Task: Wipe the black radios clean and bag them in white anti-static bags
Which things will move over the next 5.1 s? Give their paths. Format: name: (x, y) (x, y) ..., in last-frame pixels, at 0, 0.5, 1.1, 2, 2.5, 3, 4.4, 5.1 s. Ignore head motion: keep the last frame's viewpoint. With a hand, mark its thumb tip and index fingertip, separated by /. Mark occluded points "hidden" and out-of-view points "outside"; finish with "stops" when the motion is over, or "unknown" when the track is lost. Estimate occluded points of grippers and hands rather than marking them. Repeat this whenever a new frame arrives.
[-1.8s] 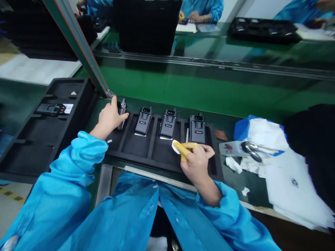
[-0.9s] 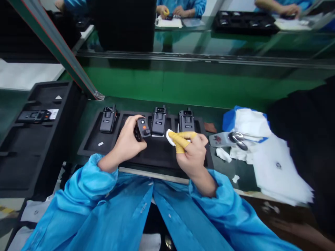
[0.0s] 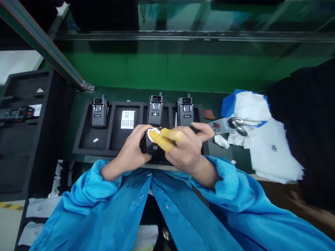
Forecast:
black radio: (150, 142) (149, 144) (129, 107) (126, 106) stops
black radio: (155, 110) (155, 110) (155, 110) (166, 134) (166, 144) (165, 148) (159, 110) (157, 109)
small folded white wipe: (153, 135) (163, 129) (180, 137) (189, 131) (173, 135) (170, 138) (193, 137) (202, 137)
left hand: (145, 151)/(154, 131) (147, 152)/(156, 133) (135, 106)/(124, 89) (162, 147)/(174, 126) (162, 152)/(174, 134) (161, 154)/(173, 137) (165, 110)/(162, 88) (189, 129)/(185, 94)
right hand: (167, 137)/(152, 138) (175, 132)/(161, 134) (188, 143)/(179, 141) (201, 135)/(186, 124) (187, 138)/(172, 138) (185, 140)/(168, 142) (203, 144)/(192, 139) (209, 140)/(200, 134)

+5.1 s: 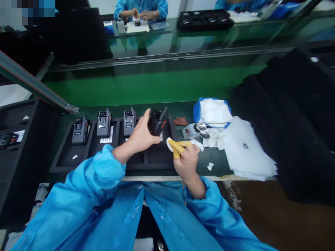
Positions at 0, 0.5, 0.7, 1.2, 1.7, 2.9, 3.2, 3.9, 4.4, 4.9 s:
black radio: (157, 123) (149, 150) (150, 149) (152, 153) (153, 148) (156, 124) stops
small folded white wipe: (170, 144) (150, 144) (152, 141) (156, 139) (176, 135) (153, 115) (157, 114) (155, 116) (167, 117) (162, 128)
left hand: (157, 138)/(150, 109) (147, 158)/(155, 139) (147, 158)/(154, 138) (146, 158)/(156, 140) (150, 155)/(157, 134) (158, 155)/(158, 140) (156, 154)/(159, 139) (156, 154)/(159, 137) (156, 153)/(160, 137) (156, 153)/(158, 142)
right hand: (176, 146)/(167, 142) (162, 148)/(147, 146) (163, 144)/(152, 143) (168, 143)/(155, 141) (193, 137)/(177, 132) (158, 116)/(155, 121) (161, 116)/(159, 121) (162, 117)/(160, 122) (174, 120)/(170, 127) (164, 130)/(164, 136)

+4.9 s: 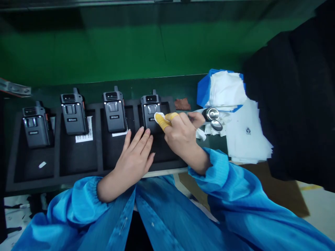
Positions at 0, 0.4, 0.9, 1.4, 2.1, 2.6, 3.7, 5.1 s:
small folded white wipe: (159, 117) (157, 117) (165, 118) (152, 130) (221, 110) (109, 97) (119, 94) (122, 114)
left hand: (152, 151)/(154, 136) (152, 150)/(154, 137) (152, 151)/(154, 137) (147, 150)/(153, 139) (116, 148)/(121, 132) (119, 149)/(122, 134) (120, 149)/(122, 135) (88, 154)/(89, 136)
right hand: (163, 121)/(161, 128) (169, 120)/(164, 126) (170, 121)/(167, 128) (160, 131)/(152, 135) (219, 116)/(221, 115) (115, 100)/(118, 106) (123, 97)/(124, 105) (128, 116)/(121, 117)

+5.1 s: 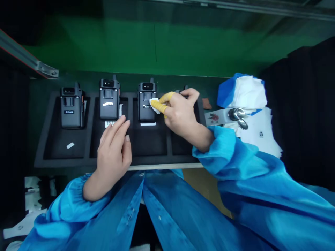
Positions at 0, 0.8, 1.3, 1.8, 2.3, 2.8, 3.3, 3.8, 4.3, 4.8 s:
small folded white wipe: (154, 105) (169, 106) (263, 110) (193, 81) (107, 79) (112, 76) (114, 85) (128, 81) (125, 83) (116, 87)
left hand: (126, 139)/(133, 120) (141, 138)/(148, 126) (145, 139)/(153, 123) (114, 135)/(118, 123) (114, 134)/(116, 120) (116, 135)/(116, 120) (117, 135)/(116, 120) (118, 135)/(116, 120) (119, 135)/(115, 118) (119, 136)/(117, 120)
right hand: (161, 107)/(150, 108) (178, 107)/(171, 110) (277, 119)/(261, 113) (201, 87)/(197, 85) (110, 75)/(116, 87) (111, 74)/(117, 84) (118, 88)/(121, 95) (132, 82)/(134, 91) (129, 86)/(130, 95) (122, 87)/(121, 94)

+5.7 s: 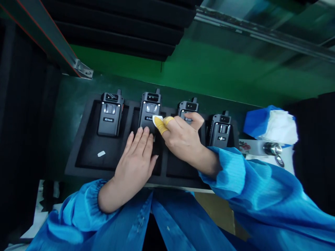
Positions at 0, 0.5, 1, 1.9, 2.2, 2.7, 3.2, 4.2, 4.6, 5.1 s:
small folded white wipe: (157, 121) (148, 91) (153, 99) (105, 100) (114, 102) (106, 97) (106, 100) (127, 102) (123, 120) (163, 102)
left hand: (154, 153)/(152, 135) (153, 152)/(151, 135) (153, 152)/(151, 135) (117, 148)/(113, 133) (116, 148)/(112, 134) (116, 148)/(113, 133) (117, 148)/(113, 133) (114, 152)/(111, 138) (113, 152)/(112, 141) (123, 154)/(122, 140)
right hand: (167, 126)/(166, 135) (159, 93)/(153, 99) (160, 102)/(157, 109) (110, 101)/(114, 108) (119, 104)/(121, 111) (111, 95)/(115, 103) (109, 101)/(114, 110) (131, 103)/(130, 108) (127, 123)/(130, 129) (171, 105)/(163, 108)

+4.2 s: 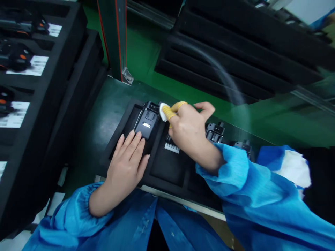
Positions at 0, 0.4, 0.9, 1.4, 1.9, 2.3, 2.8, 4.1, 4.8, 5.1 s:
small folded white wipe: (164, 112) (154, 126) (195, 120) (213, 123) (258, 187) (262, 214) (248, 205) hidden hidden hidden
crumpled white wipe: hidden hidden hidden hidden hidden (269, 196) (267, 195) (267, 153) (272, 160) (262, 171)
left hand: (145, 154)/(146, 141) (144, 154)/(144, 143) (157, 158)/(158, 145) (176, 157)/(177, 145) (195, 165)/(195, 153) (211, 188)/(235, 184) (221, 198)/(253, 200) (239, 195)/(239, 184) stops
right hand: (171, 114)/(164, 117) (162, 130)/(159, 136) (205, 124)/(193, 125) (227, 127)/(211, 131) (283, 203)/(262, 197) (280, 236)/(261, 221) (268, 206)/(253, 196) (272, 159)/(251, 162) (274, 167)/(253, 168) (263, 177)/(246, 178)

